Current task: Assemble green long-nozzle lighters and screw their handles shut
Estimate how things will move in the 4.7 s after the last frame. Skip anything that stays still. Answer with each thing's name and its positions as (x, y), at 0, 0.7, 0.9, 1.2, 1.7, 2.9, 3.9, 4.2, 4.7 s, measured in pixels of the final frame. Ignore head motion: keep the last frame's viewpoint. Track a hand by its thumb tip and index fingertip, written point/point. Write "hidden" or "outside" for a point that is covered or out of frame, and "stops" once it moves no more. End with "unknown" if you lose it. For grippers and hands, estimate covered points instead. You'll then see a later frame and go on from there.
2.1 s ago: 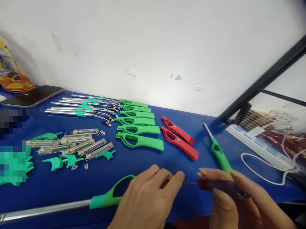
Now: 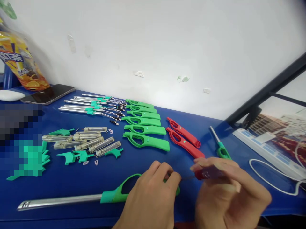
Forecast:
small screwdriver with clear purple and red handle: (203, 174) (201, 167) (203, 173) (201, 172) (200, 170) (200, 174) (202, 173) (201, 178) (201, 172)
left hand: (166, 184)/(177, 187) (173, 179)/(180, 183) (172, 179)/(179, 187) (172, 181)/(179, 188) (172, 181)/(182, 185) (171, 182)/(179, 190) (172, 182)/(180, 190) (172, 181)/(179, 190) (172, 183)/(177, 185)
right hand: (209, 173)/(221, 164) (198, 166)/(224, 157) (202, 169)/(229, 164) (205, 169)/(226, 163) (203, 169)/(220, 159) (199, 166)/(218, 169) (209, 172)/(223, 158) (198, 170)/(224, 166) (196, 169)/(204, 159)

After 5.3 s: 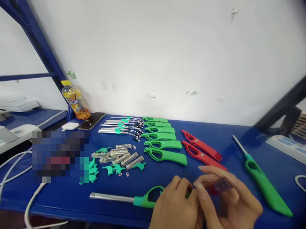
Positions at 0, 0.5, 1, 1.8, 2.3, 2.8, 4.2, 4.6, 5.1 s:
green long-nozzle lighter: (143, 202) (145, 192) stops
small screwdriver with clear purple and red handle: (215, 188) (218, 180) (220, 183) (219, 184) (218, 183) stops
left hand: (194, 198)/(198, 194) (194, 196)/(198, 203) (193, 196)/(198, 202) (192, 196)/(201, 200) (194, 196)/(204, 194) (193, 197)/(203, 196) (193, 197)/(202, 194) (192, 198)/(201, 196) (192, 198)/(200, 200)
right hand: (202, 183)/(212, 173) (206, 179)/(218, 160) (208, 181)/(221, 163) (212, 184)/(221, 166) (208, 183)/(219, 163) (207, 182)/(217, 162) stops

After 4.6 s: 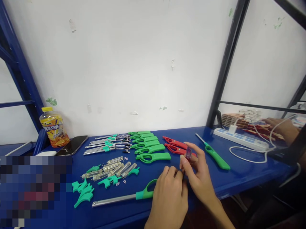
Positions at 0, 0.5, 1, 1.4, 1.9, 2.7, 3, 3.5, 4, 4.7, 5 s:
left hand: (181, 180)/(186, 178) (180, 180)/(186, 180) (180, 180)/(186, 179) (180, 181)/(186, 180) (180, 181)/(186, 180) (181, 180)/(186, 171) (181, 181)/(186, 172) (181, 181)/(186, 177) (181, 181)/(186, 180) (181, 181)/(186, 179) (182, 182)/(186, 182)

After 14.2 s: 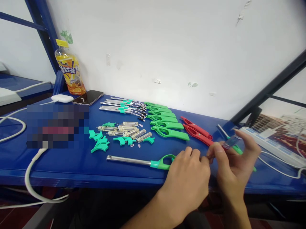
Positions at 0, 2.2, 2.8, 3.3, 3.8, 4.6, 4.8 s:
green long-nozzle lighter: (159, 165) (160, 165) (160, 165) (161, 165) (158, 169) (172, 164) (172, 164)
left hand: (203, 166)/(204, 166) (202, 168)/(204, 167) (202, 168)/(205, 168) (202, 167)/(205, 166) (202, 158)/(208, 163) (184, 172)/(189, 164) (183, 171)/(188, 162)

